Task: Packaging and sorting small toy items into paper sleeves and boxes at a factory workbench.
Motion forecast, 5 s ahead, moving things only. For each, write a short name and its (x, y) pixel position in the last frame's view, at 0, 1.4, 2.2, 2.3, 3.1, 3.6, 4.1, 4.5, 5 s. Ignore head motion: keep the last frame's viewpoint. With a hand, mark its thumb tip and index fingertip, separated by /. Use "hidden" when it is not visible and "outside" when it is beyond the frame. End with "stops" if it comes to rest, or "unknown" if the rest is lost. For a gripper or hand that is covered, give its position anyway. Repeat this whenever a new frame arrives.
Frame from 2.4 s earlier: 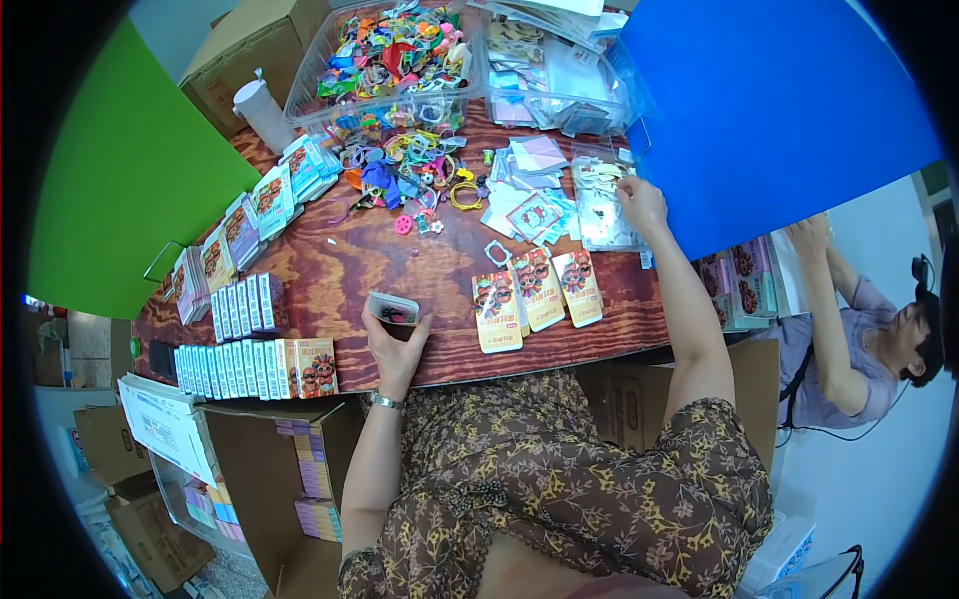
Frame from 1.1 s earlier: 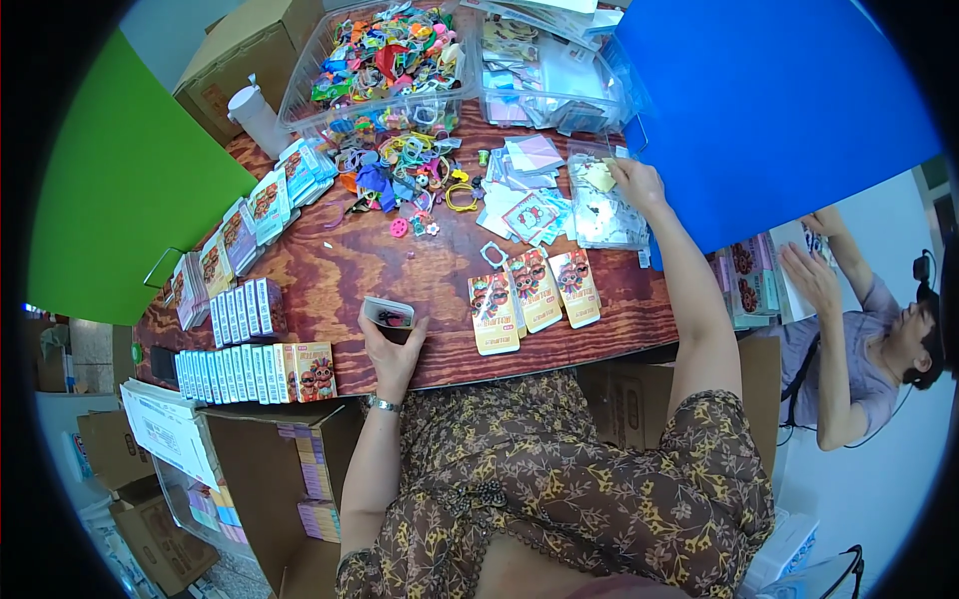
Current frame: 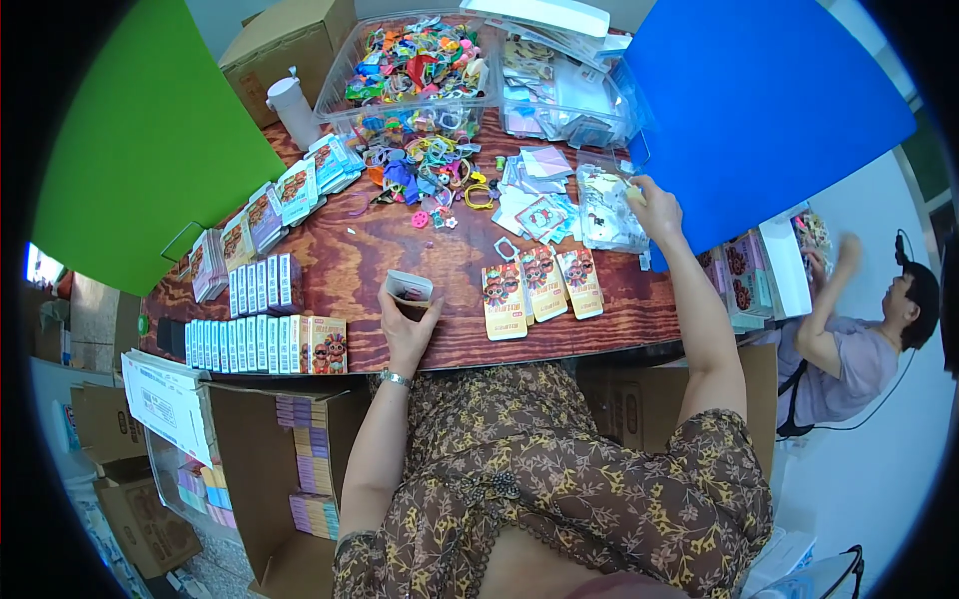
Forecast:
yellow cartoon toy box: (409, 294) (421, 285) (429, 291) (429, 292) (421, 294) (420, 295) (423, 296) (424, 297) (349, 344)
small yellow sticker packet: (635, 195) (426, 286) hidden hidden hidden hidden hidden hidden hidden
left hand: (439, 300)/(395, 275) (457, 293)/(395, 268) (422, 307)/(414, 293) (423, 308)/(415, 295) (420, 305)/(409, 293) (420, 304)/(408, 294) (421, 308)/(416, 295) (413, 303)/(406, 292) (337, 328)/(333, 308)
right hand: (628, 204)/(633, 197) (455, 285)/(445, 267) (441, 283)/(428, 272) (442, 282)/(430, 272) (441, 290)/(428, 284) (441, 295)/(423, 287) (456, 299)/(432, 283) (469, 287)/(451, 267) (523, 315)/(479, 277)

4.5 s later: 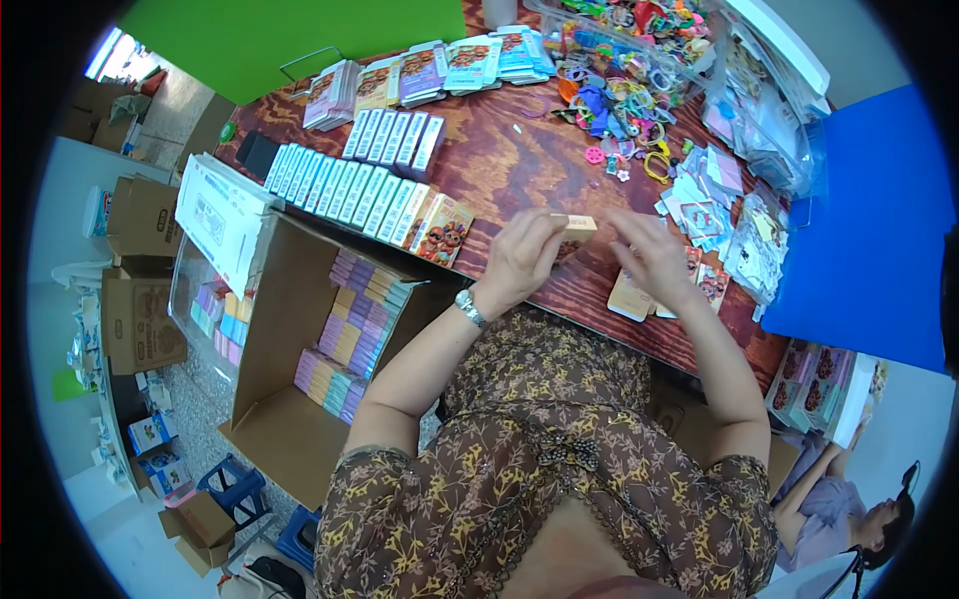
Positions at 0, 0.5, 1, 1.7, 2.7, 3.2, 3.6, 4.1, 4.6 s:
yellow cartoon toy box: (572, 237) (461, 241) stops
yellow cartoon toy box: (631, 295) (629, 283) (585, 257) (581, 239) (591, 236) (580, 229) (570, 230) stops
red-framed picture card: (703, 220) (703, 220) (703, 220) (695, 212) (604, 226) (579, 228) (570, 229) stops
yellow toy bracelet: (658, 166) (658, 166) (658, 166) (658, 166) (658, 166) (658, 166) (655, 164) (647, 172) (644, 221)
left hand: (556, 236)/(557, 221) (455, 220)/(462, 199) (595, 294)/(570, 202) (592, 262)/(565, 222) (593, 255)/(567, 208) (586, 251)/(561, 209) (582, 252)/(553, 210) stops
right hand: (613, 248)/(607, 219) (638, 298)/(620, 240) (597, 238)/(585, 211) (693, 217)/(715, 199) (620, 225)/(623, 211) (651, 230)/(649, 221) (651, 190)/(653, 176) (659, 169)/(666, 164) (655, 215)/(656, 201)

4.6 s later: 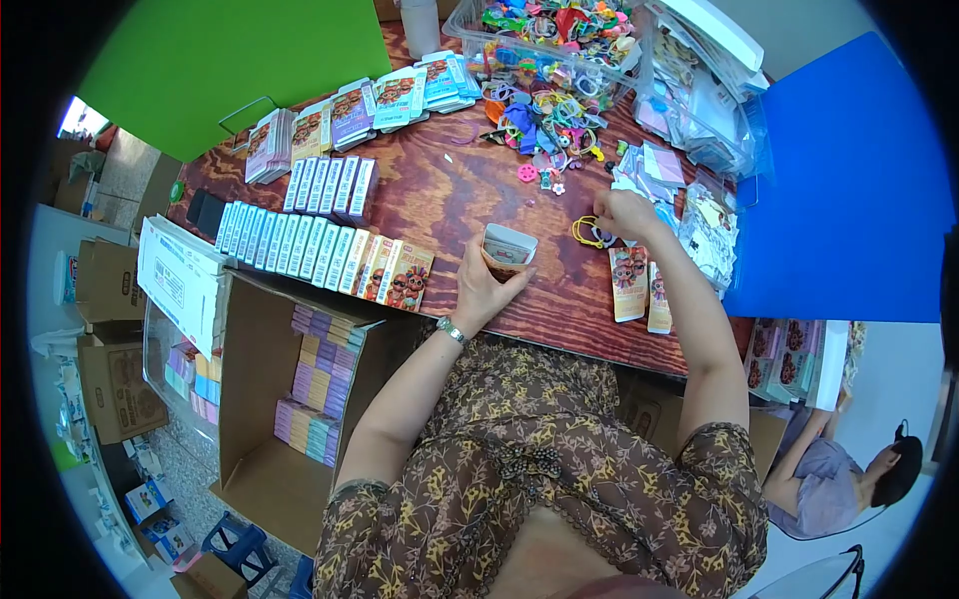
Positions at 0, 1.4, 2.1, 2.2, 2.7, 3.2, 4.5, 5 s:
yellow toy bracelet: (589, 231) (571, 219) (517, 244) (517, 246) (516, 254) (508, 257) hidden (510, 256)
white plastic toy frame: (602, 232) (576, 223) hidden hidden hidden hidden hidden hidden
right hand: (601, 222)/(601, 208) (590, 209)/(594, 198) (538, 237)/(543, 223) (535, 248)/(530, 225) (655, 213)/(657, 200) (698, 215)/(712, 215) (690, 224)/(699, 222) (698, 220)/(699, 217)

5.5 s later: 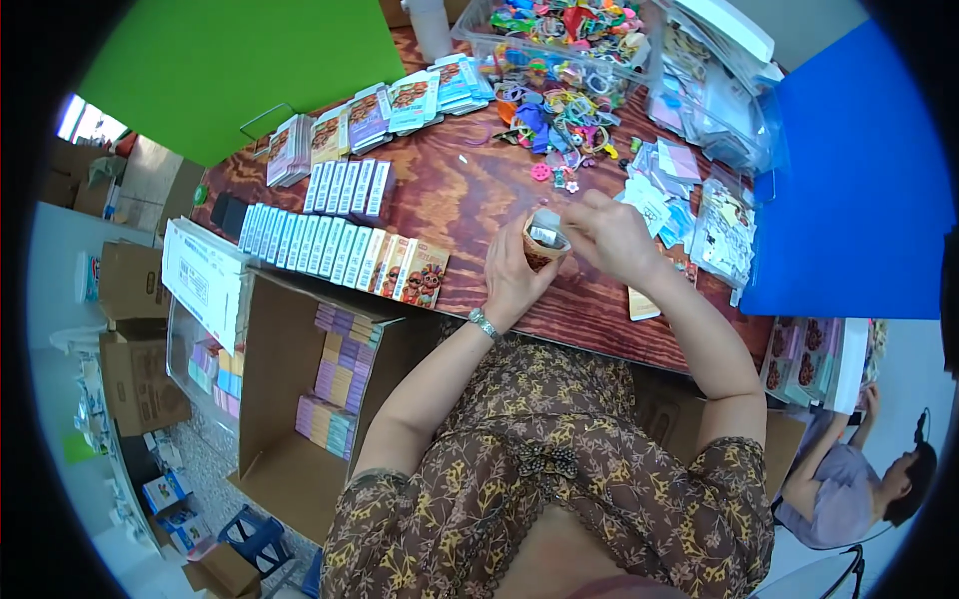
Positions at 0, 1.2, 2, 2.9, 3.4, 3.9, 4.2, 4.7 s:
yellow cartoon toy box: (545, 241) (529, 250) (525, 267) (515, 265) (512, 267) (447, 271) (437, 263) hidden
yellow cartoon toy box: (644, 297) (644, 297) (644, 297) (644, 297) (644, 297) (644, 297) (644, 297) (626, 278)
left hand: (557, 257)/(531, 212) (531, 270)/(512, 239) (520, 277)/(516, 258) (517, 275)/(505, 254) (516, 280)/(515, 264) (459, 269)/(458, 257) (434, 255)/(434, 228) (473, 264)/(463, 217)
right hand: (566, 231)/(568, 223) (561, 256)/(549, 243) (551, 260)/(542, 254) (536, 278)/(520, 265) (550, 287)/(524, 265) (607, 232)/(600, 204) (640, 235)/(650, 201) (608, 267)/(611, 222)

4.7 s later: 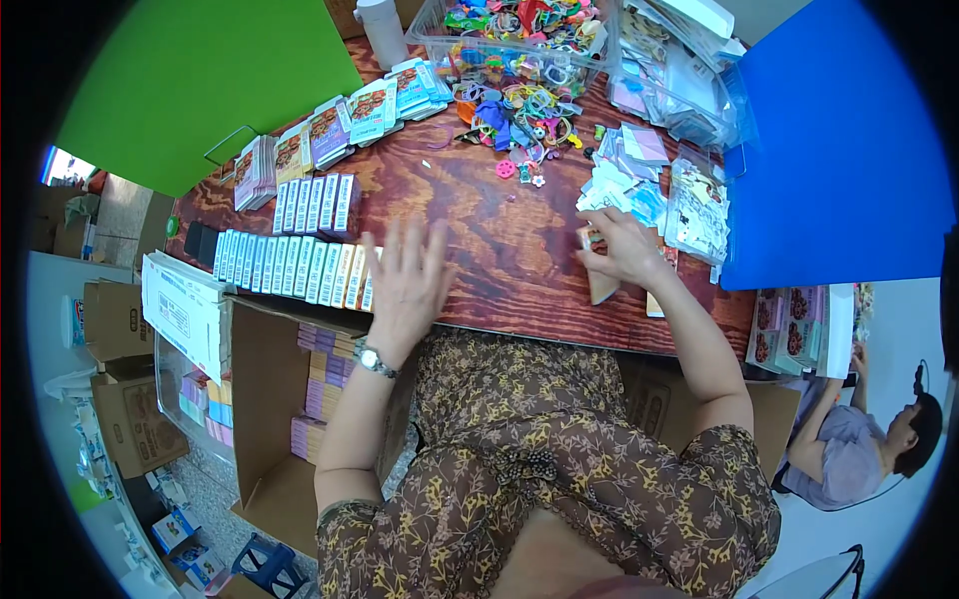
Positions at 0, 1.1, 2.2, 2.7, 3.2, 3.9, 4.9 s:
yellow cartoon toy box: (601, 267) (503, 250) (503, 254) (501, 251) (499, 249) (500, 250) (502, 237)
white cartoon picture card: hidden (589, 203) (510, 246) (507, 245) (503, 244) (509, 244) hidden
small white paper square: hidden (625, 240) (627, 240) (587, 201) (568, 197) hidden hidden
white flower trinket: (538, 180) (538, 180) (538, 180) (538, 180) (538, 180) (540, 177) (569, 122)
left hand: (445, 269)/(430, 222) (525, 265)/(487, 243) (519, 270)/(485, 234) (518, 272)/(484, 233) (515, 271)/(482, 237) (521, 271)/(489, 236) (526, 260)/(490, 218)
right hand: (582, 257)/(580, 211) (615, 186)/(611, 176) (632, 239)/(630, 224) (591, 206)/(591, 194) (568, 201)/(569, 192) (538, 181)/(537, 169) (575, 119)/(572, 117)

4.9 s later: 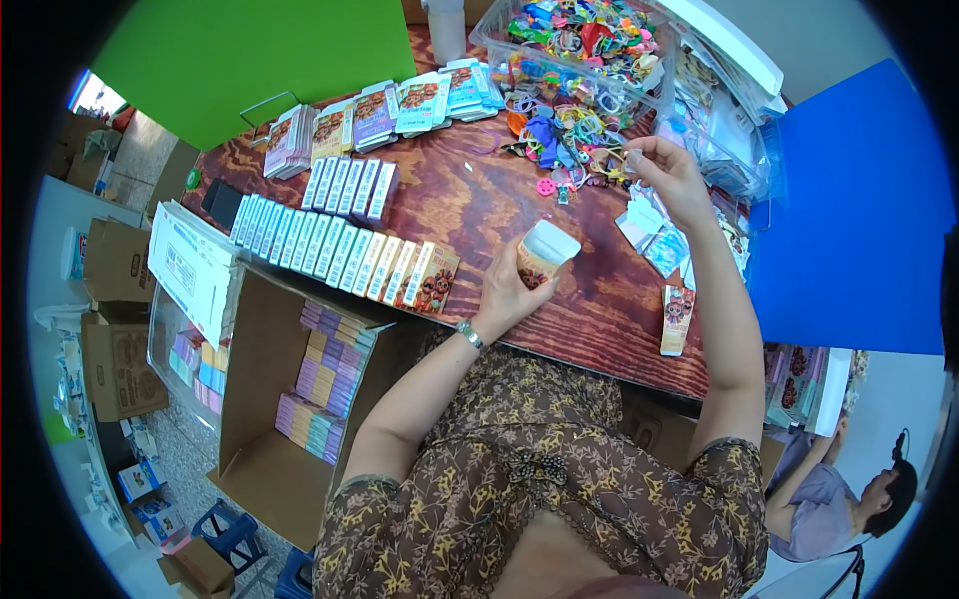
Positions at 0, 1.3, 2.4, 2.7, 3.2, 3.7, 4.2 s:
yellow cartoon toy box: (544, 256) (551, 264) (566, 273) (570, 267) (552, 266) stops
small yellow sticker packet: hidden hidden (722, 238) (613, 246) (551, 259) hidden hidden
left hand: (554, 280)/(527, 232) (559, 285)/(547, 226) (570, 295)/(554, 239) (578, 287)/(554, 230) (563, 285)/(532, 238) (561, 290)/(528, 245) (533, 279)/(528, 263)
right hand: (629, 153)/(625, 150) (562, 265)/(559, 250) (717, 254)/(725, 254) (618, 255)/(623, 242) (573, 284)/(580, 261) (577, 285)/(581, 267) (567, 279)/(558, 267)

